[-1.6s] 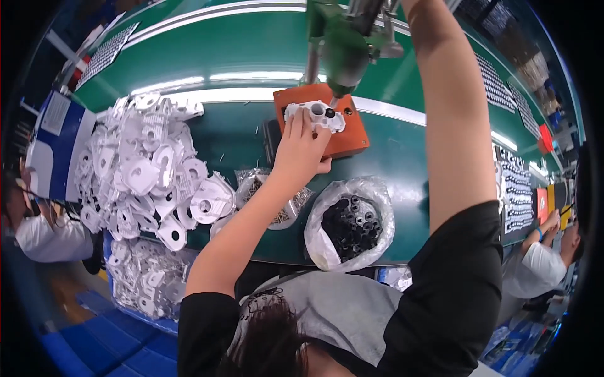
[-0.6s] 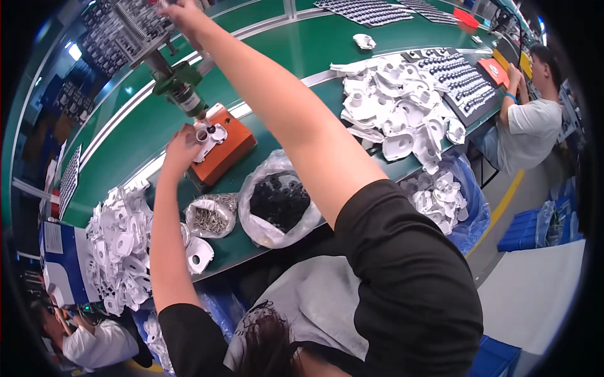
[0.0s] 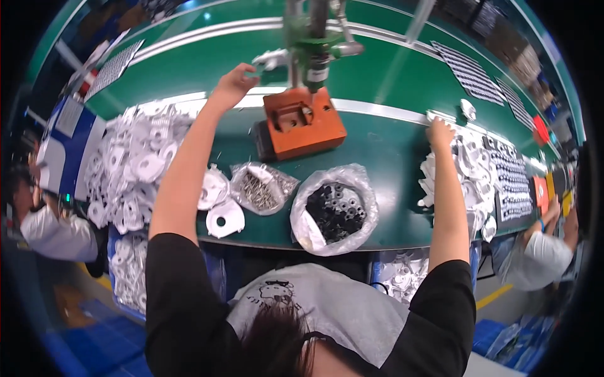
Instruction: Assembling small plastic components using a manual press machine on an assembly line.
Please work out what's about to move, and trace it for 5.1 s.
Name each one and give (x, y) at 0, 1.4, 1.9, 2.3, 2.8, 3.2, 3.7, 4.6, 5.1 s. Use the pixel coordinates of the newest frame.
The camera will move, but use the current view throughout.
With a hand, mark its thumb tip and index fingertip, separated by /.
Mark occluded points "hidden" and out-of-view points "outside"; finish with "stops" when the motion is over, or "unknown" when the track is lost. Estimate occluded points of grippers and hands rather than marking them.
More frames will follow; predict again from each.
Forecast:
white plastic housing with tube: (272, 59) (330, 66) stops
white plastic housing with tube: (440, 118) (295, 178) (311, 177) (309, 171) (304, 118) (304, 112) (307, 115) (297, 114) (301, 113)
flat white plastic cover: hidden (286, 189) (302, 181) (298, 181) hidden hidden hidden hidden hidden
small black plastic bushing: hidden hidden hidden hidden hidden (342, 198) (343, 138) (313, 109) (313, 109)
left hand: (258, 82)/(252, 71) (281, 184)/(279, 163) (292, 183)/(294, 165) (301, 187)/(297, 170) (290, 105)/(289, 103) (293, 99)/(290, 98) (298, 125)/(291, 111) (303, 148)/(295, 117) (301, 149)/(296, 120)
right hand: (435, 125)/(437, 122) (288, 178)/(290, 149) (303, 161)/(305, 152) (301, 159)/(312, 147) (335, 200)/(338, 194) (340, 200)/(342, 196) (349, 141)/(342, 135) (314, 130)/(315, 124) (255, 189)/(251, 181)

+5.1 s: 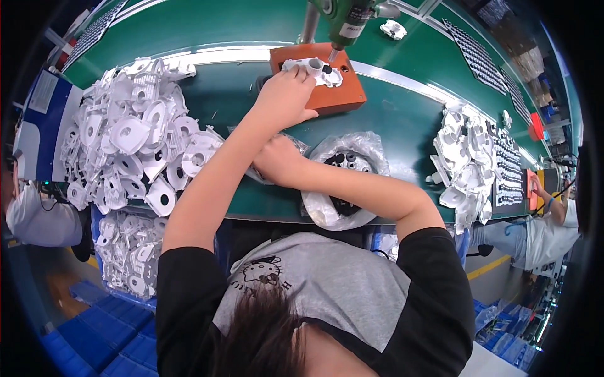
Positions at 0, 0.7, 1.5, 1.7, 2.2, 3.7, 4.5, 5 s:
white plastic housing with tube: (314, 73) (316, 69) (316, 67) (314, 66) (319, 64) (326, 67) (276, 33) (256, 25)
white plastic housing with tube: hidden hidden hidden hidden hidden hidden (446, 143) (451, 131)
left hand: (310, 112)/(307, 80) (323, 116)/(313, 79) (325, 114)/(315, 77) (317, 115)/(307, 80) (317, 118)/(310, 82) (325, 110)/(309, 73) (281, 36)/(254, 35) (194, 58)/(181, 32)
right hand: (256, 156)/(251, 147) (334, 61)/(337, 59) (331, 64)/(335, 61) (325, 68)/(329, 66) (333, 100)/(335, 76) (489, 31)/(475, 20) (440, 147)/(456, 135) (437, 141)/(452, 136)

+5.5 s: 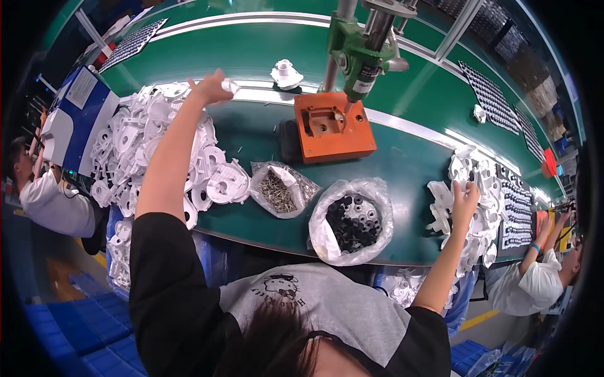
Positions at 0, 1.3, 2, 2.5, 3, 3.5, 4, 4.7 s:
white plastic housing with tube: (461, 172) (307, 184) (332, 173) (328, 119) (331, 124) (326, 120) (330, 122) (331, 121)
flat white plastic cover: (226, 87) (296, 195) hidden hidden hidden hidden hidden hidden
small black plastic bushing: hidden hidden hidden hidden (386, 200) (342, 120) stops
left hand: (226, 99)/(219, 77) (309, 166)/(321, 190) (315, 178)/(315, 172) (321, 103)/(314, 101) (319, 122)/(307, 107) (330, 160)/(325, 126) stops
right hand: (456, 182)/(465, 184) (311, 206)/(309, 173) (330, 192)/(355, 151) (360, 215)/(363, 205) (375, 194)/(370, 177) (345, 120)/(344, 115) (358, 139)/(357, 130) (288, 197)/(286, 189)

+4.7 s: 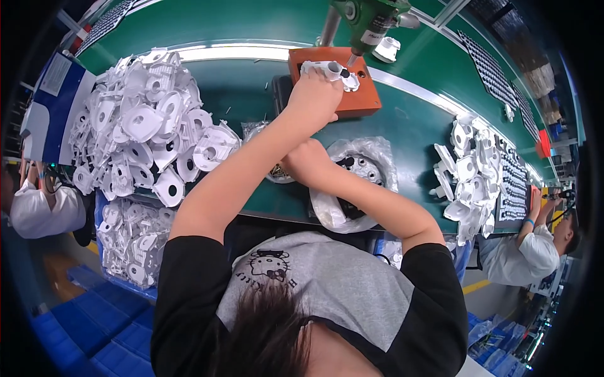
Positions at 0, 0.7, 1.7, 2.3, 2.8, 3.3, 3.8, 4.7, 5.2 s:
metal press lever with red knob: hidden hidden hidden hidden (466, 24) (510, 62) outside stops
white plastic housing with tube: (331, 75) (333, 69) (329, 67) (322, 46) (345, 31) (396, 60) (376, 63) (317, 4) (317, 4)
white plastic housing with tube: hidden hidden hidden hidden hidden hidden hidden (451, 144) (438, 140)
left hand: (328, 114)/(327, 84) (332, 115)/(327, 83) (329, 116)/(326, 84) (331, 117)/(327, 83) (334, 116)/(331, 82) (334, 104)/(318, 74) (317, 73)/(313, 41) (232, 130)/(221, 116) (227, 141)/(219, 124)
right hand: (284, 157)/(281, 150) (350, 66)/(354, 67) (348, 85)/(347, 71) outside (561, 125)/(547, 106) (520, 126)/(518, 102) (432, 70)/(431, 60) (445, 147)/(447, 143) (460, 131)/(453, 120)

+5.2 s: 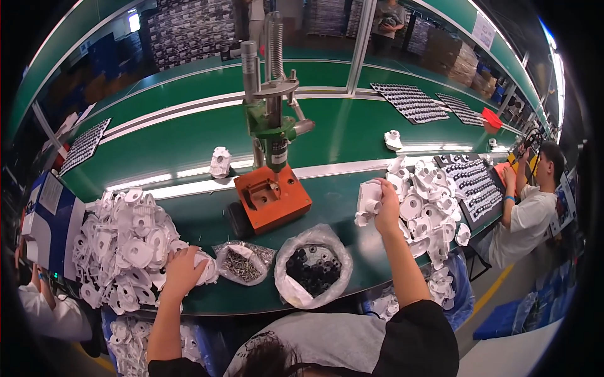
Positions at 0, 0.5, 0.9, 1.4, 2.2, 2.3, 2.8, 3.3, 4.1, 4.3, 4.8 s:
white plastic housing with tube: (368, 202) (329, 215) (288, 203) (251, 220) (266, 218) (262, 214) (268, 213) (261, 210) (270, 192) (272, 191) (266, 191)
flat white plastic cover: (204, 268) (185, 253) (219, 217) (241, 227) (258, 227) (248, 224) hidden hidden hidden hidden hidden
small black plastic bushing: hidden hidden hidden hidden hidden hidden hidden hidden (326, 256) (328, 241) (279, 186)
left hand: (204, 262)/(195, 250) (180, 239)/(184, 233) (201, 199)/(223, 193) (229, 207)/(238, 206) (270, 243)/(253, 230) (261, 237)/(249, 226) (253, 220)/(247, 213) (246, 206)/(247, 199) (257, 184)/(257, 177) (263, 198)/(255, 190) (279, 223)/(264, 199)
right hand: (383, 184)/(374, 178) (327, 203)/(327, 196) (284, 185)/(266, 168) (245, 204)/(237, 186) (276, 202)/(262, 202) (274, 208)/(264, 205) (276, 229)/(281, 214) (292, 250)/(291, 238) (327, 260)/(323, 254) (326, 244)/(324, 236) (279, 182)/(281, 182)

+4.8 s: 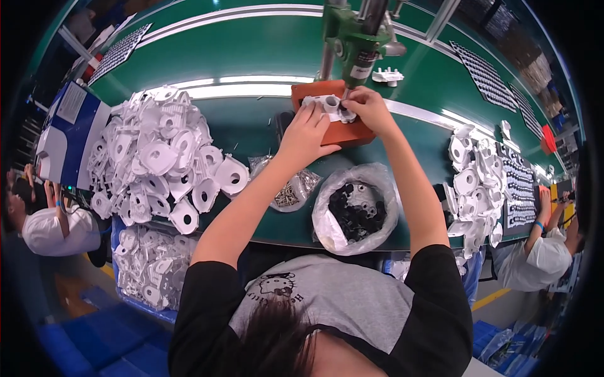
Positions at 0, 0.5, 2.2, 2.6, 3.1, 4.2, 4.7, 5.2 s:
metal press lever with red knob: (390, 28) hidden hidden hidden hidden hidden hidden (433, 105)
small metal pin: hidden hidden (367, 101) (349, 96) (352, 98) (349, 100) hidden hidden
right hand: (345, 102)/(347, 102) (344, 102)/(350, 82) (354, 115)/(355, 109) (349, 99)/(349, 90) (351, 97)/(352, 95) (346, 104)/(345, 96) outside (464, 192)/(450, 191)

